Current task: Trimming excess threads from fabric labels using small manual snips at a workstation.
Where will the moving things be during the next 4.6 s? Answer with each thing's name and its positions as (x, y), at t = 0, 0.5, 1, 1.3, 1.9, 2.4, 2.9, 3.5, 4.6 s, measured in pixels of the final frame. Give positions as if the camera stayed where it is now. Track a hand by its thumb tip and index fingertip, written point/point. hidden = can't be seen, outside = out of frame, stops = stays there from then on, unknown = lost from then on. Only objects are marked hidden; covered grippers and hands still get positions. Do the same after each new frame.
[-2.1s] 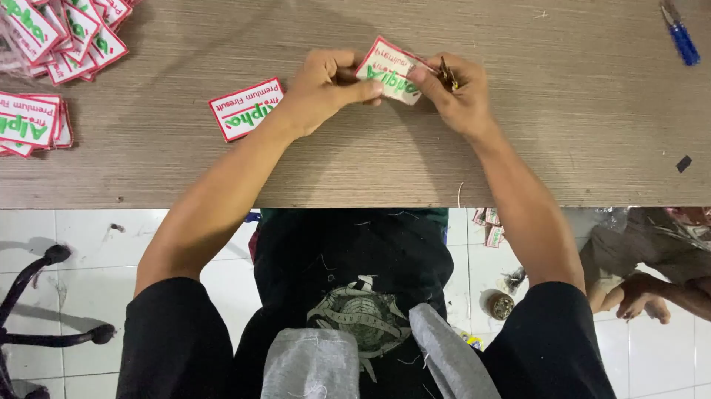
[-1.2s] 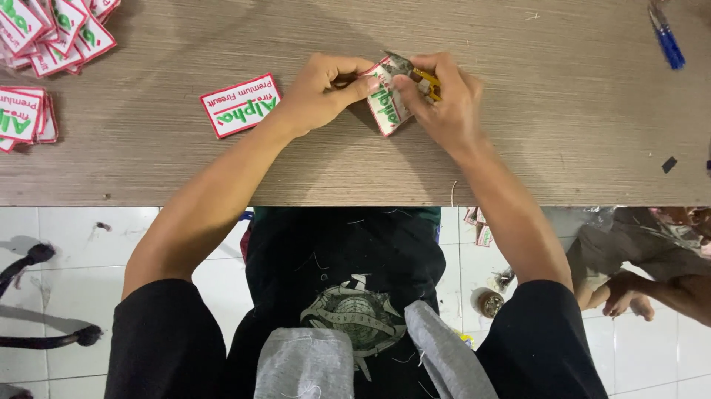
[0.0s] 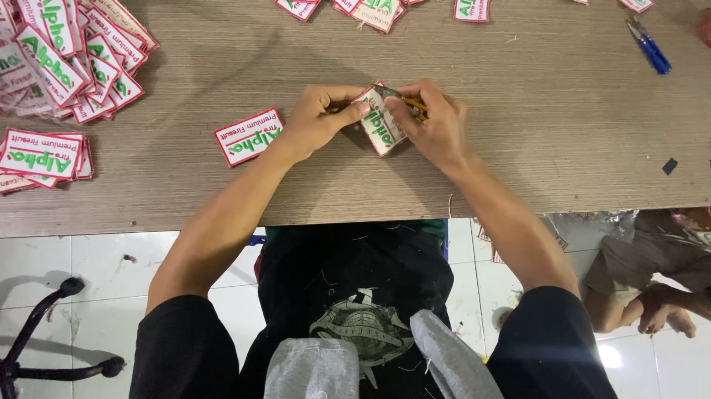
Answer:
right hand: (390, 97)/(402, 92) (390, 99)/(407, 91) (391, 96)/(403, 95) (387, 101)/(406, 94) (394, 97)/(407, 96) (389, 101)/(408, 92) (394, 97)/(404, 98) (382, 112)/(398, 104) (392, 107)/(407, 90)

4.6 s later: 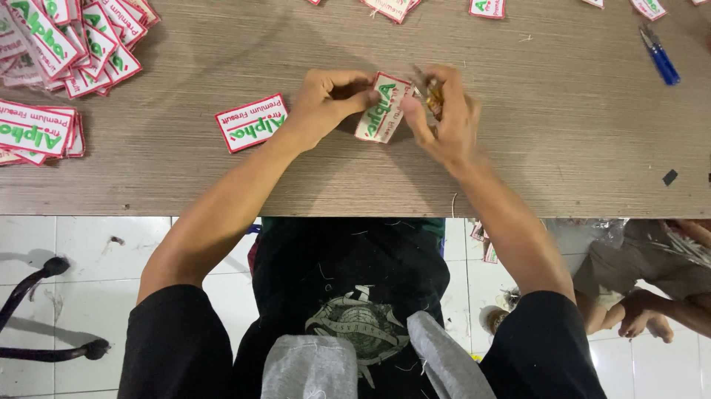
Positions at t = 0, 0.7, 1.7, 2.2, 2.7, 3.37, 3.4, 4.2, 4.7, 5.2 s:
red-bordered Alpha fabric label: (384, 107) (370, 106) (364, 107) (365, 107) (372, 100) (386, 81) (386, 81) (386, 91) (390, 88) (391, 80)
yellow-handled thread snips: (430, 91) (434, 82) (419, 89) (423, 98) (421, 102) (422, 89) (419, 89) (415, 101) (436, 89) (443, 104)
left hand: (381, 96)/(386, 87) (381, 110)/(386, 75) (375, 110)/(388, 75) (376, 109)/(389, 74) (375, 85)/(377, 84) (374, 91)/(376, 61) (375, 90)/(376, 60) (374, 95)/(381, 63) (343, 52)/(357, 44) (329, 44)/(378, 96)
right hand: (408, 99)/(423, 82) (419, 77)/(407, 80) (404, 95)/(418, 82) (407, 99)/(418, 95) (401, 99)/(401, 93) (407, 97)/(426, 83) (404, 98)/(424, 84) (398, 110)/(418, 94) (411, 90)/(417, 97) (421, 88)/(421, 94)

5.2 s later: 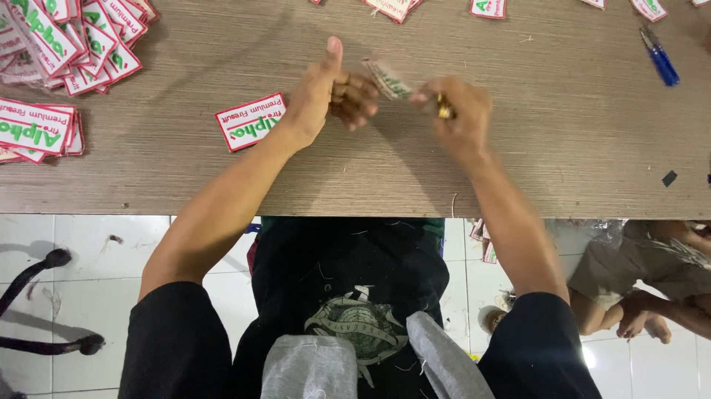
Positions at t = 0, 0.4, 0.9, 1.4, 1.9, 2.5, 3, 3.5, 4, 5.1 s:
red-bordered Alpha fabric label: (391, 81) (381, 97) (391, 87) (409, 70) (427, 51) stops
red-bordered Alpha fabric label: (253, 122) (253, 122) (253, 122) (253, 122) (263, 120) (363, 162) (368, 166) (369, 168) (366, 177) (370, 198)
yellow-handled thread snips: (443, 105) (451, 91) (457, 80) (472, 68) (468, 63) (466, 79) (467, 128) (443, 150) (428, 171) (459, 158)
left hand: (329, 44)/(378, 96) (376, 87)/(377, 71) (336, 48)/(370, 55) (314, 19)/(320, 21) (260, 137)/(237, 108) (356, 170)/(335, 182) (356, 171)/(337, 192) (356, 175)/(350, 185) (377, 167)/(386, 152) (379, 189)/(390, 179)
right hand: (421, 89)/(421, 94) (415, 103)/(431, 73) (424, 78)/(427, 94) (442, 66)/(437, 77) (451, 58)/(430, 64) (427, 74)/(426, 82) (436, 122)/(436, 129) (408, 152)/(411, 157) (407, 169)/(425, 156) (434, 144)/(421, 147)

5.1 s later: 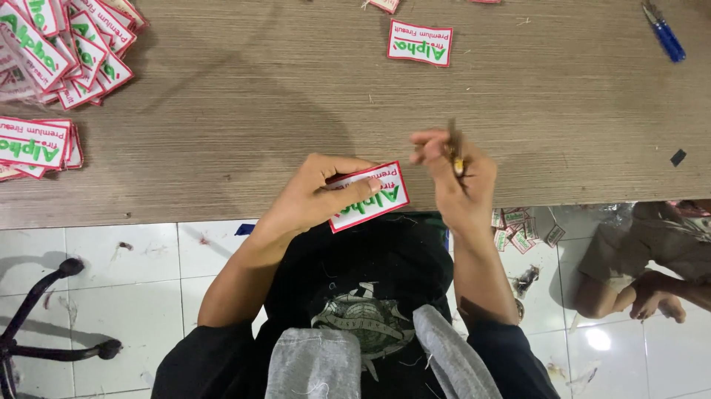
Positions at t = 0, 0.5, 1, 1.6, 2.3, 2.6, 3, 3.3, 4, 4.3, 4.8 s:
red-bordered Alpha fabric label: (367, 197) (360, 182) (355, 182) (346, 176) (348, 177) (349, 179) (351, 182) stops
yellow-handled thread snips: (455, 152) (425, 165) (400, 186) (424, 184) (424, 190) (422, 187) (422, 189) (447, 182) (440, 195) (439, 197) (434, 198)
left hand: (376, 188)/(386, 177) (389, 182)/(379, 192) (377, 184)/(353, 213) (381, 180)/(373, 185) (383, 180)/(376, 189) (387, 184)/(377, 191) (387, 188)/(378, 186) (386, 192)/(378, 188) (396, 184)/(388, 184) (385, 192)/(375, 187) (390, 191)/(382, 189)
right hand: (428, 139)/(416, 143) (395, 165)/(401, 159) (414, 167)/(397, 165) (407, 192)/(427, 173) (412, 197)/(436, 193) (409, 194)/(433, 191) (407, 194)/(433, 191) (441, 190)/(449, 187) (427, 195)/(442, 190) (426, 194)/(441, 200) (420, 200)/(441, 202)

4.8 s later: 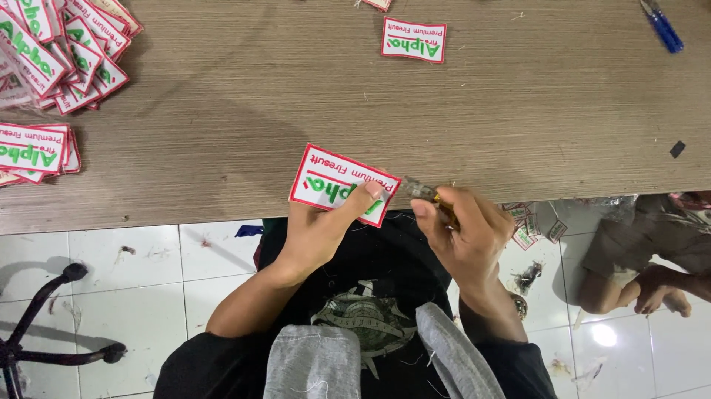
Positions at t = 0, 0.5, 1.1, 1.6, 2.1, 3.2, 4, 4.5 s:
red-bordered Alpha fabric label: (344, 185) (346, 186) (352, 183) (380, 206) (373, 213) (378, 213) (399, 194) (393, 183)
yellow-handled thread snips: (429, 195) (443, 186) (480, 196) (442, 196) (422, 202) (428, 196) (442, 198) (430, 198)
left hand: (384, 189)/(377, 187) (378, 193)/(369, 191) (378, 182)/(362, 151) (389, 217)/(377, 161) (383, 199)/(382, 201) (385, 199)/(390, 199) (391, 208)/(395, 202) (386, 201)/(392, 193)
right hand: (414, 197)/(436, 198) (438, 192)/(441, 193) (454, 188)/(436, 194) (407, 188)/(406, 186) (410, 205)/(433, 199) (423, 198)/(436, 199) (420, 180)/(426, 195) (419, 200)/(437, 186)

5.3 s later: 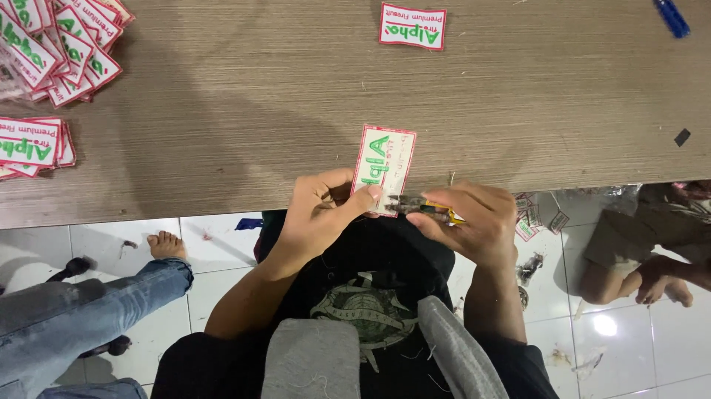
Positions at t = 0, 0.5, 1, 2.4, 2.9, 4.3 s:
red-bordered Alpha fabric label: (383, 171) (384, 173) (379, 163) (367, 142) (359, 140) (407, 171)
yellow-handled thread snips: (423, 207) (409, 212) (387, 239) (400, 190) (399, 261) (432, 188)
left hand: (381, 188)/(386, 182) (394, 195)/(387, 196) (391, 172)/(378, 195) (365, 163)/(373, 149) (359, 160)/(369, 147) (375, 177)/(376, 163)
right hand: (412, 210)/(428, 197) (402, 215)/(415, 208) (387, 214)/(383, 204) (399, 194)/(411, 187) (377, 227)/(377, 232) (405, 184)/(418, 197)

